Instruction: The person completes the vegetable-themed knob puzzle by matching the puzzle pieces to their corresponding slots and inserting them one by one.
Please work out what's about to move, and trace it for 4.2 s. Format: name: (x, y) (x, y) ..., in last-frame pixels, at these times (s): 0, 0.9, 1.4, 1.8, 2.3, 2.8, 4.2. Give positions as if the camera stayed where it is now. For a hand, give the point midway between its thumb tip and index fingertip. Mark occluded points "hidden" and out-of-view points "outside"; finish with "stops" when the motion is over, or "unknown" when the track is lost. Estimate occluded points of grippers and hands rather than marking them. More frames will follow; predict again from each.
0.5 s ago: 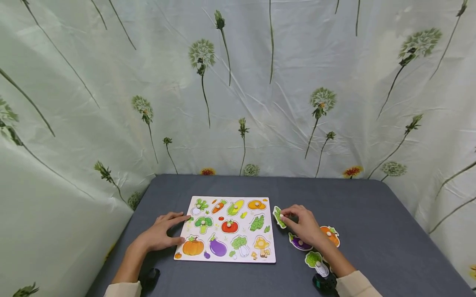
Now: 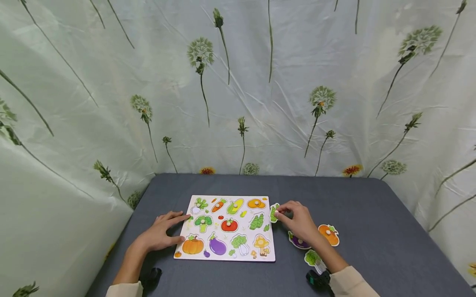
green pea pod puzzle piece: (276, 213) (260, 218) (256, 220) stops
right hand: (273, 215) (259, 219) (255, 222) (254, 223) (254, 224) (254, 224) (278, 221)

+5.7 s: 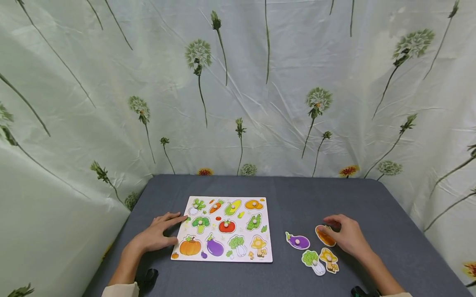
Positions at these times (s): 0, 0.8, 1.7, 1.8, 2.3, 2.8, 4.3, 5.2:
orange pumpkin puzzle piece: (326, 235) (325, 235) (324, 233) (323, 231) (318, 228) (309, 223) (258, 219) (229, 227)
right hand: (320, 228) (324, 237) (323, 235) (322, 234) (316, 230) (307, 226) (255, 222) (227, 229)

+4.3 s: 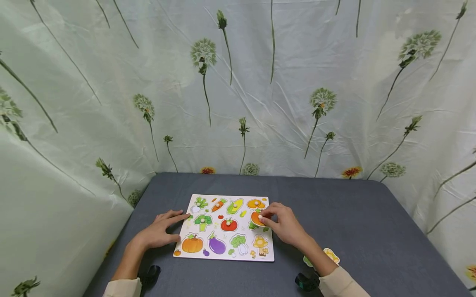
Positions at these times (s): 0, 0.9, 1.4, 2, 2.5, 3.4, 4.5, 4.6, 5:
orange pumpkin puzzle piece: (260, 218) (231, 225) (214, 233) (203, 238) (193, 242) stops
right hand: (257, 221) (229, 227) (211, 236) (199, 239) (190, 243) (186, 246) (189, 244) (191, 242) (207, 236)

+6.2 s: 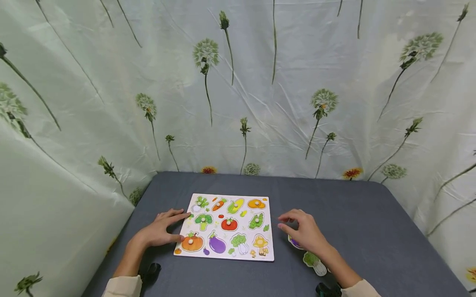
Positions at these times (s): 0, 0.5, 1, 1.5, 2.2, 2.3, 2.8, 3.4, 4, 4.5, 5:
purple eggplant puzzle piece: (297, 242) (297, 242) (297, 242) (300, 241) (299, 241) (298, 240) (294, 233) (275, 227) (252, 226) (234, 228) (219, 238)
right hand: (277, 226) (290, 230) (293, 235) (294, 242) (296, 244) (296, 243) (292, 236) (273, 230) (249, 230) (231, 232) (216, 242)

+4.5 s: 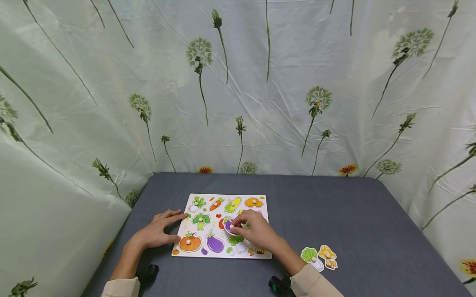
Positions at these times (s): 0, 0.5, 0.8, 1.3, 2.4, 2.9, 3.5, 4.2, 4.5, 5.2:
purple eggplant puzzle piece: (231, 227) (217, 238) (215, 241) stops
right hand: (228, 231) (214, 241) (211, 245) (210, 246) (208, 245) (209, 246) (218, 241) (253, 234) (269, 233) (303, 250)

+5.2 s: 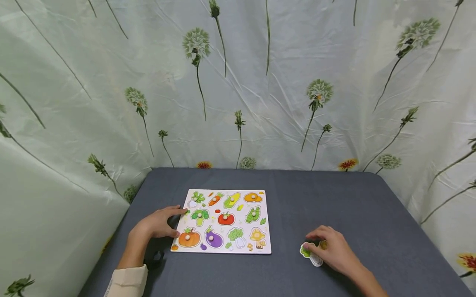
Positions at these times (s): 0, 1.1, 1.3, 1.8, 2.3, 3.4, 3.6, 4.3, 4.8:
green and white cabbage puzzle piece: (312, 254) (309, 249) (307, 242) (294, 230) (279, 227) (247, 234) (241, 236) (235, 237) (235, 238)
right hand: (302, 246) (307, 253) (305, 247) (291, 235) (277, 230) (244, 237) (239, 238) (233, 241) (234, 242)

